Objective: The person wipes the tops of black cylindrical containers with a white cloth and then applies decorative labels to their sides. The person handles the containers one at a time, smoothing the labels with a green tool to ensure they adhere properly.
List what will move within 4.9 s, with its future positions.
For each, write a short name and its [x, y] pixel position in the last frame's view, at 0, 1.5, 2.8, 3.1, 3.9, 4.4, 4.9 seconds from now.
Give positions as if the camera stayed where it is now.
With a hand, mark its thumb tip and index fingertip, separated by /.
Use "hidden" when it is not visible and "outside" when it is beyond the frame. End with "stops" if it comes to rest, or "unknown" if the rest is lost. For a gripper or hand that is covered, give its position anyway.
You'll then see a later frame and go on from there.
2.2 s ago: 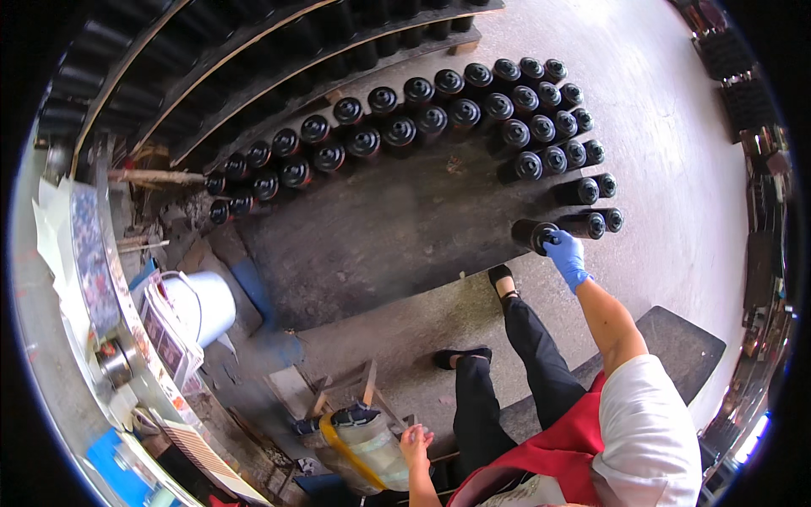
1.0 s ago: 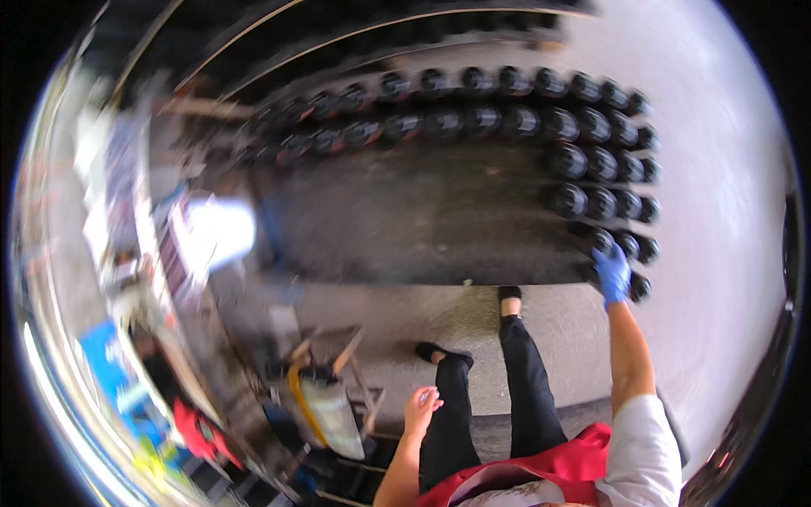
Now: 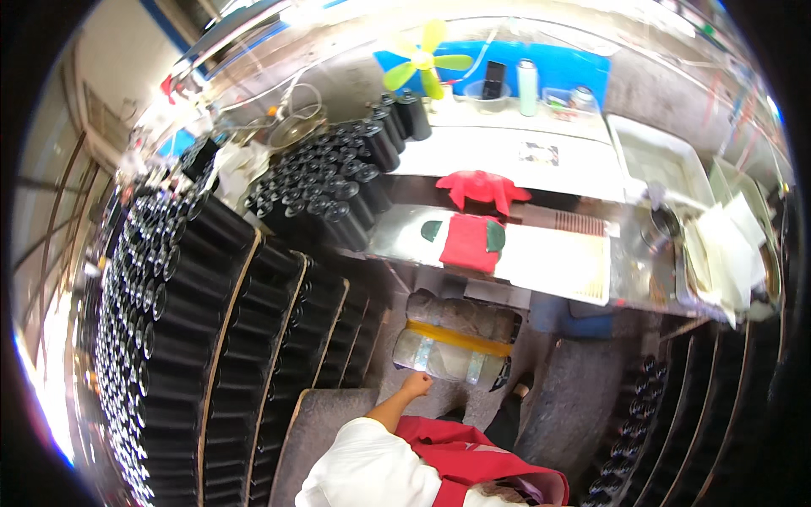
left hand: [432, 381]/[429, 384] [442, 299]/[440, 301] [424, 240]/[411, 225] [366, 229]/[333, 229] [364, 225]/[333, 231] [369, 225]/[339, 229] [274, 199]/[261, 200]
right hand: [541, 478]/[539, 478] [617, 360]/[615, 359] [503, 243]/[515, 226] [508, 249]/[520, 231] [495, 249]/[499, 225] [475, 224]/[471, 202] [395, 177]/[383, 172]

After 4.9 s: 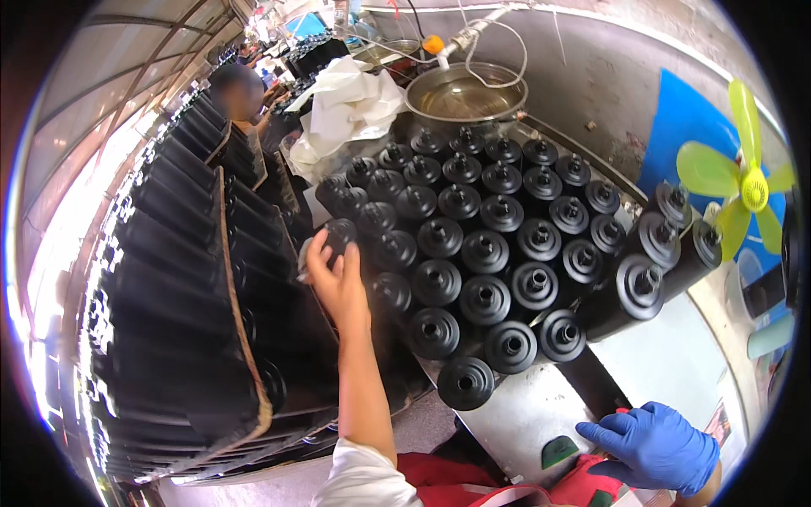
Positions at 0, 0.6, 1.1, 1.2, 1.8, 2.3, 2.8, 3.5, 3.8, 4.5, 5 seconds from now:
pair of black cylindrical bottles: hidden [371, 182] [371, 182] [371, 182] [368, 183] [370, 185] [371, 184] [331, 111] [355, 8] hidden hidden
pair of black cylindrical bottles: [342, 198] [342, 198] [344, 206] [343, 206] [343, 210] [344, 208] [345, 210] [341, 217] [323, 210] [589, 45] [751, 377]
left hand: [351, 251]/[324, 236] [347, 206]/[327, 205] [351, 210]/[324, 192] [350, 211]/[324, 194] [350, 212]/[323, 204] [350, 211]/[326, 203] [352, 212]/[323, 206] [349, 217]/[321, 214] [324, 202]/[320, 203] outside [770, 360]/[770, 294]
right hand: [595, 475]/[589, 434] [462, 204]/[449, 186] [384, 173]/[359, 157] [383, 177]/[359, 164] [381, 181]/[365, 174] [385, 185]/[367, 170] [389, 181]/[370, 173] [358, 111]/[346, 93] [428, 14]/outside unknown

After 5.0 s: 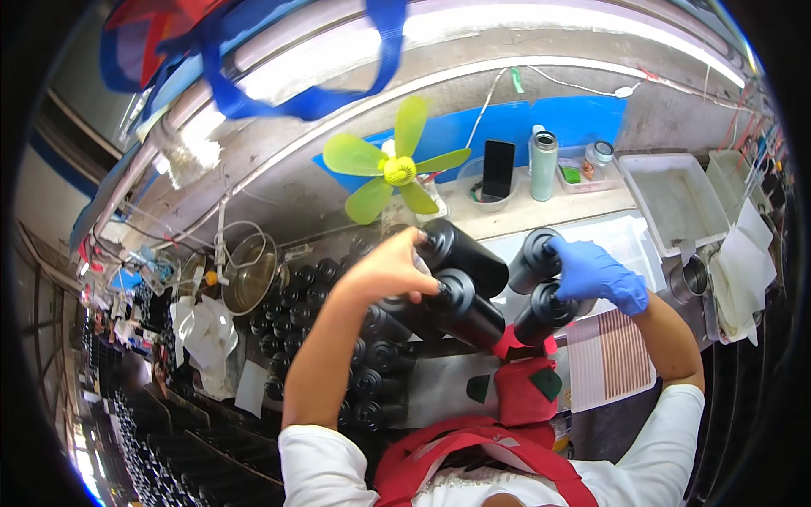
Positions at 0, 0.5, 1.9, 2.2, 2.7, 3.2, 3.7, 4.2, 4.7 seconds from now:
pair of black cylindrical bottles: [541, 286] [501, 267] [498, 259] stops
pair of black cylindrical bottles: [463, 285] [456, 272] [453, 266] stops
left hand: [434, 288]/[426, 244] [461, 282]/[438, 260] [442, 305]/[446, 280] [274, 329]/[252, 330] [290, 323]/[267, 322] [287, 325]/[261, 325] [290, 328]/[265, 329] stops
right hand: [562, 289]/[559, 256] [513, 274]/[504, 242] [356, 281]/[322, 264] [298, 287]/[289, 277] [301, 304]/[285, 293] [304, 310]/[296, 316] [307, 311]/[301, 316] [308, 312]/[301, 314] [301, 313]/[271, 304]

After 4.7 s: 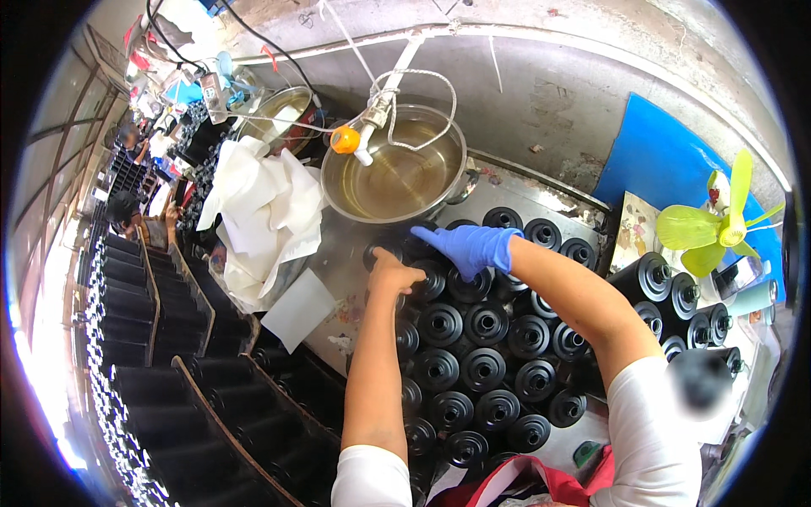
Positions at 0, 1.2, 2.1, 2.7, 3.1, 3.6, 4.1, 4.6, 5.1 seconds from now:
pair of black cylindrical bottles: [404, 269] hidden hidden [386, 264] [347, 285] [366, 282] [381, 282] [367, 309] [360, 279]
black cylindrical bottle: [417, 238] [417, 238] [417, 238] [417, 238] [417, 238] [432, 243] [442, 247] [407, 254] [745, 361]
left hand: [419, 275]/[373, 257] [468, 256]/[453, 237] [460, 259]/[441, 236] [387, 250]/[377, 241] [336, 283]/[318, 267] [365, 293]/[338, 272] [387, 290]/[358, 266] [370, 289]/[355, 264] [352, 267]/[338, 243]
right hand: [466, 276]/[419, 233] [549, 374]/[552, 363] [553, 421]/[563, 406] [574, 401]/[574, 390] [527, 406]/[524, 383] [432, 230]/[435, 218] [420, 230]/[423, 231] [408, 229]/[408, 220] [765, 347]/[759, 350]

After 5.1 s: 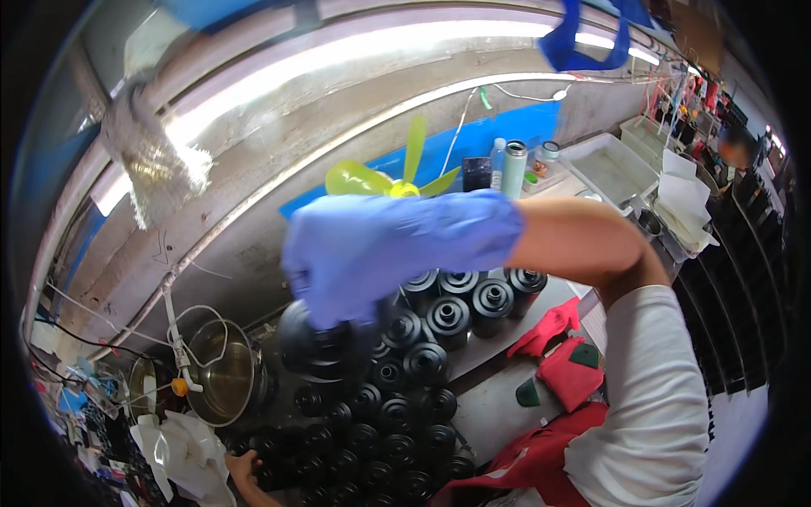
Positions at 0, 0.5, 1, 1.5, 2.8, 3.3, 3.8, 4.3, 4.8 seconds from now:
pair of black cylindrical bottles: [269, 458] [260, 385] [619, 282] [647, 256] hidden hidden hidden hidden hidden
black cylindrical bottle: [324, 340] [640, 276] [668, 283] [673, 269] hidden hidden hidden hidden hidden
left hand: [254, 455]/[237, 449] [226, 430]/[190, 385] [662, 271]/[628, 217] [662, 253]/[653, 235] [634, 289]/[634, 273] [335, 403]/[323, 391] [312, 370]/[288, 348] [311, 366]/[307, 335] [314, 367]/[315, 343]
right hand: [334, 312]/[347, 311] [668, 250]/[662, 248] [685, 275]/[683, 274] [685, 261]/[682, 257] [670, 256]/[660, 244] [563, 337]/[538, 334] [324, 340]/[315, 333] [353, 359]/[341, 345] [349, 361]/[340, 326]

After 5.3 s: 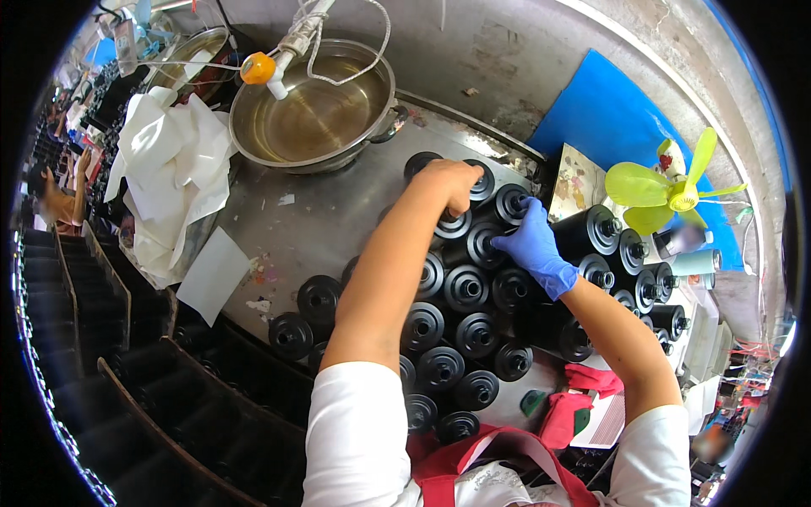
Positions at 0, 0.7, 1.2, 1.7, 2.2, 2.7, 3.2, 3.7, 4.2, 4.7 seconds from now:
pair of black cylindrical bottles: [464, 202] [435, 140] [380, 176] [596, 439] [556, 445] [498, 380] [484, 370] [492, 379] [491, 388] [479, 386]
pair of black cylindrical bottles: [498, 226] [481, 222] [522, 175] [699, 337] [662, 435] [633, 448] [653, 437] [693, 361] [673, 299] [670, 292]
left hand: [449, 205]/[472, 180] [433, 160]/[412, 88] [329, 331]/[253, 39] unknown
right hand: [493, 240]/[525, 198] [489, 232]/[507, 207] [590, 196]/[578, 130] [755, 398]/[772, 312] [692, 461]/[706, 428] [648, 470]/[659, 451] [664, 456]/[672, 442] [710, 380]/[716, 356] [696, 316]/[693, 292] [693, 305]/[690, 283]

